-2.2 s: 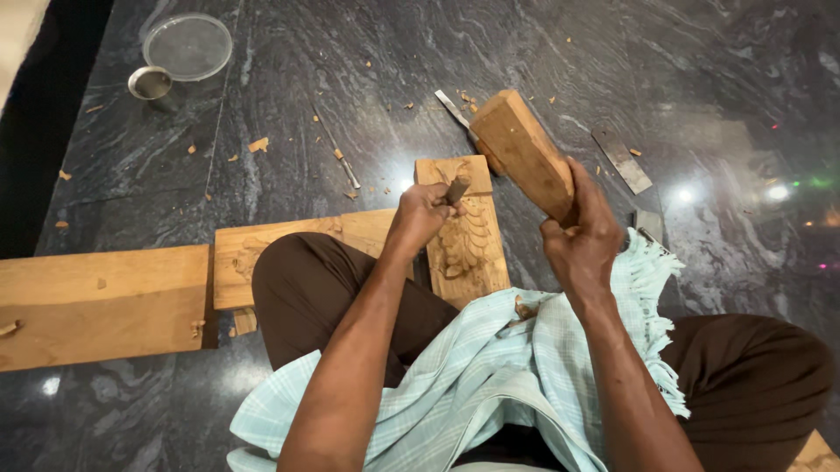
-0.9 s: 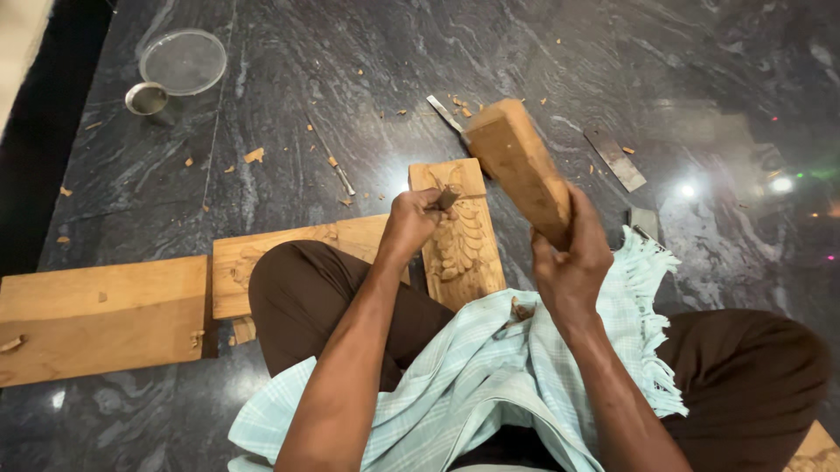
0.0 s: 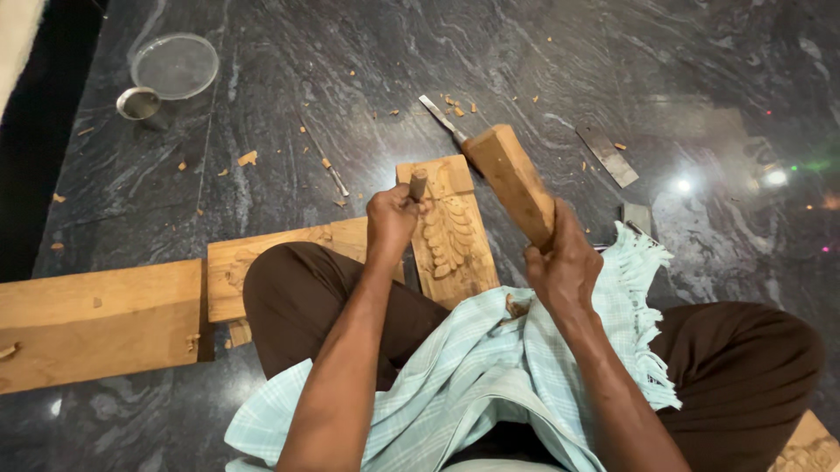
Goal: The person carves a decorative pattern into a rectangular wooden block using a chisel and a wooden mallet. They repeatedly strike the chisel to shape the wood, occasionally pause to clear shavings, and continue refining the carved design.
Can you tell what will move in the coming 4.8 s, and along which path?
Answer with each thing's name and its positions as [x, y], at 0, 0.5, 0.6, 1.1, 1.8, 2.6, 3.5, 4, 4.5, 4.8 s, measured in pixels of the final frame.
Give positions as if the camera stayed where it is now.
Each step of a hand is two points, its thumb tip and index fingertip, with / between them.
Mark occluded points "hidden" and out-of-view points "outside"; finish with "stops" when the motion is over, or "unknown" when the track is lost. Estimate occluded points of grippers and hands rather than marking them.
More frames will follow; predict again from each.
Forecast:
wooden mallet: [514, 184] [496, 175] [475, 188] [511, 182] [470, 194] [544, 252] [543, 209] stops
small chisel with dull brown handle: [417, 189] [436, 201] [438, 203] [421, 192] [431, 206] [392, 180] [484, 221] [534, 243] [565, 222] [554, 197]
left hand: [416, 203]/[421, 201] [434, 212]/[441, 198] [437, 215]/[440, 206] [422, 206]/[422, 198] [430, 219]/[430, 207] [398, 180]/[398, 172] [504, 262]/[503, 260] [390, 173]/[380, 154] [422, 176]/[412, 166] [422, 178]/[414, 173]
right hand: [534, 248]/[551, 198] [524, 236]/[540, 185] [518, 241]/[521, 187] [536, 248]/[553, 192] [514, 243]/[512, 193] [535, 278]/[537, 272] [513, 270]/[509, 229] [524, 247]/[533, 239] [556, 227]/[568, 216] [542, 201]/[552, 190]

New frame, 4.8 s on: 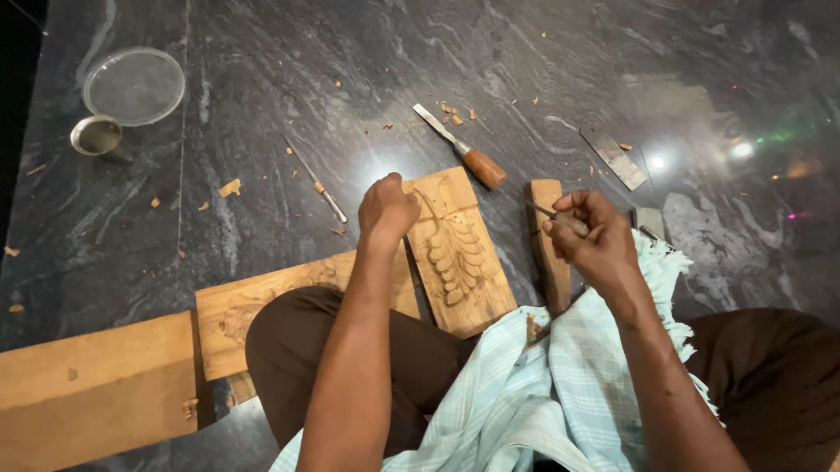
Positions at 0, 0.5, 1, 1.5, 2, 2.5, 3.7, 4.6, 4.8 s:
small chisel with dull brown handle: [560, 219] [563, 230] [522, 224] [473, 194] [464, 191] [455, 190] [462, 200] stops
left hand: [410, 196]/[401, 190] [409, 195]/[397, 186] [409, 197]/[396, 186] [409, 197]/[398, 186] [410, 200]/[400, 187] [414, 201]/[399, 188] [415, 208]/[406, 188] [413, 196]/[402, 169] [407, 198]/[406, 184]
right hand: [548, 224]/[557, 210] [550, 233]/[553, 220] [530, 210]/[520, 228] [461, 206]/[478, 191] [453, 205]/[464, 189] [446, 205]/[456, 189] [451, 207]/[459, 212] [453, 205]/[462, 204] [454, 203]/[464, 200]

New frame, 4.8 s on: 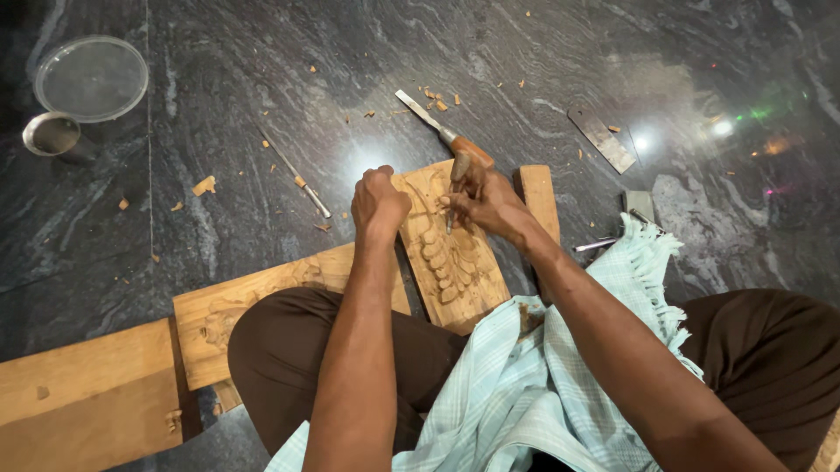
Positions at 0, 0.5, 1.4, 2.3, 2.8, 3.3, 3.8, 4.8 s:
wooden mallet: [541, 216] [541, 216] [541, 216] [541, 216] [547, 222] [544, 67] [492, 104] [492, 151]
small chisel with dull brown handle: [455, 189] [445, 184] [451, 185] [447, 197] [433, 190] [438, 191] [442, 194] [447, 198]
left hand: [395, 193]/[392, 179] [397, 194]/[392, 177] [454, 181]/[451, 173] [456, 183]/[455, 177] [437, 182]/[438, 170] [441, 182]/[443, 170] [447, 185]/[449, 171] [455, 191]/[457, 184]
right hand: [444, 198]/[454, 194] [435, 203]/[452, 197] [448, 194]/[455, 199] [473, 208]/[486, 189] [537, 248]/[542, 231] [532, 144]/[554, 79] [514, 156]/[502, 88] [524, 196]/[519, 139]

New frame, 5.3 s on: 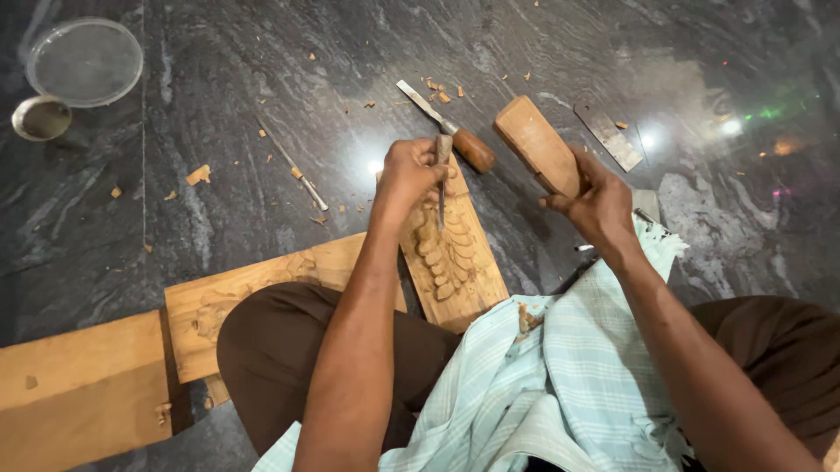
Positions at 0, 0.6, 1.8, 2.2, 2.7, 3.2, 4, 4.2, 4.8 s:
wooden mallet: [542, 151] [543, 116] [556, 119] [539, 186] [560, 187] stops
small chisel with dull brown handle: [442, 177] [451, 187] [453, 191] [447, 182] [398, 174] [404, 196] [443, 173] [512, 260] [520, 289]
wooden block with carved leaf pattern: [445, 244] [445, 244] [445, 244] [445, 244] [437, 250] [475, 239] [463, 261] [475, 261] [475, 261]
left hand: [445, 169]/[449, 153] [465, 185]/[467, 171] [463, 192]/[467, 171] [437, 195]/[448, 188] [389, 182]/[395, 175] [405, 206]/[393, 199] [437, 178]/[450, 167] [502, 275]/[508, 264] [455, 299]/[410, 218]
right hand: [546, 204]/[564, 149] [537, 177]/[566, 115] [547, 184]/[581, 120] [534, 232]/[561, 186] [420, 312]/[472, 248] [496, 273]/[489, 196] [509, 258]/[503, 192] [511, 282]/[512, 209] [532, 293]/[522, 272]

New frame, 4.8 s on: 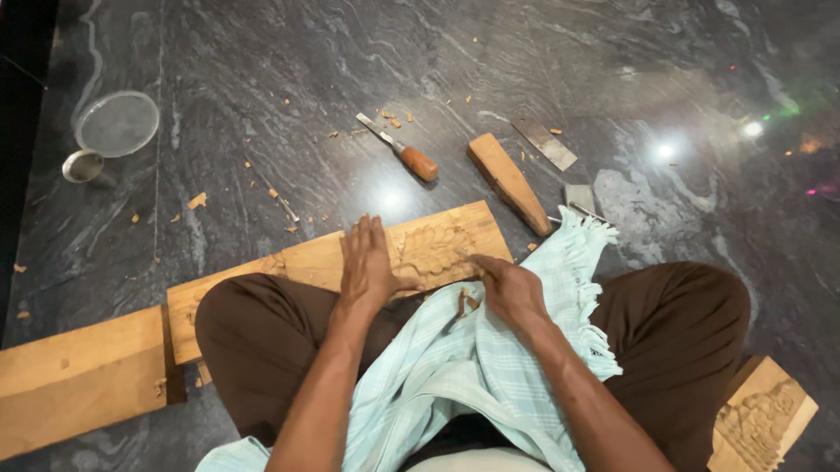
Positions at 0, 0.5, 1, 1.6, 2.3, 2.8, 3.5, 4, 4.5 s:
small chisel with dull brown handle: [472, 269] [454, 266] [449, 262] [444, 255] [448, 267] [445, 268] [482, 257] [524, 254] [524, 246]
left hand: [419, 281]/[374, 213] [427, 292]/[387, 218] [420, 291]/[389, 219] [415, 296]/[391, 222] [443, 281]/[390, 213] [450, 273]/[390, 212] [457, 279]/[432, 212] [502, 270]/[513, 218] [528, 244]/[532, 207]
right hand: [483, 271]/[474, 254] [469, 285]/[454, 259] [462, 287]/[449, 257] [463, 276]/[449, 252] [459, 287]/[450, 265] [456, 290]/[446, 268] [487, 267]/[483, 254] [519, 259]/[518, 226] [524, 215]/[540, 188]

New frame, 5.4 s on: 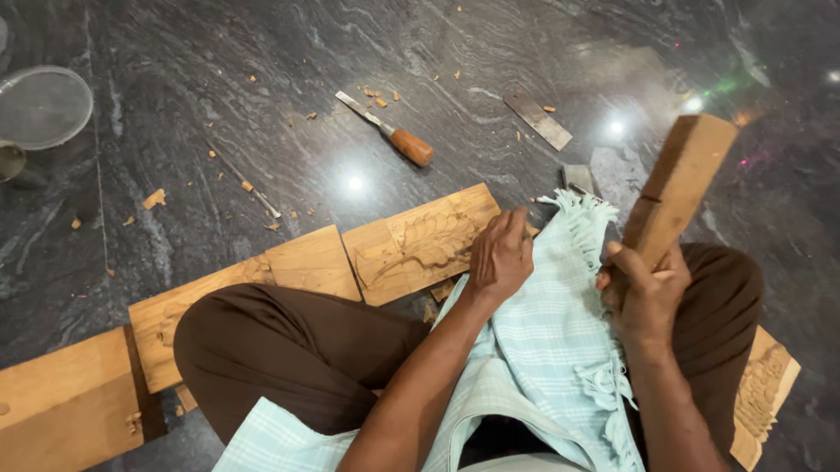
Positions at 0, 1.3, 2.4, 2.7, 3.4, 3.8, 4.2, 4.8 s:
wooden mallet: [671, 199] [608, 205] [570, 216] [551, 229] [560, 221] [569, 217] [597, 213] [578, 212]
left hand: [527, 237]/[524, 209] [528, 233]/[525, 206] [521, 237]/[520, 228] [521, 238]/[519, 231] [517, 234]/[518, 226] [516, 233]/[515, 225] [534, 236]/[533, 201] [524, 226]/[521, 200]
right hand: [615, 247]/[630, 241] [571, 258]/[601, 214] [556, 273]/[595, 210] [554, 292]/[586, 225] [561, 286]/[593, 223] [559, 281]/[603, 221] [567, 268]/[603, 223] [559, 272]/[598, 217]

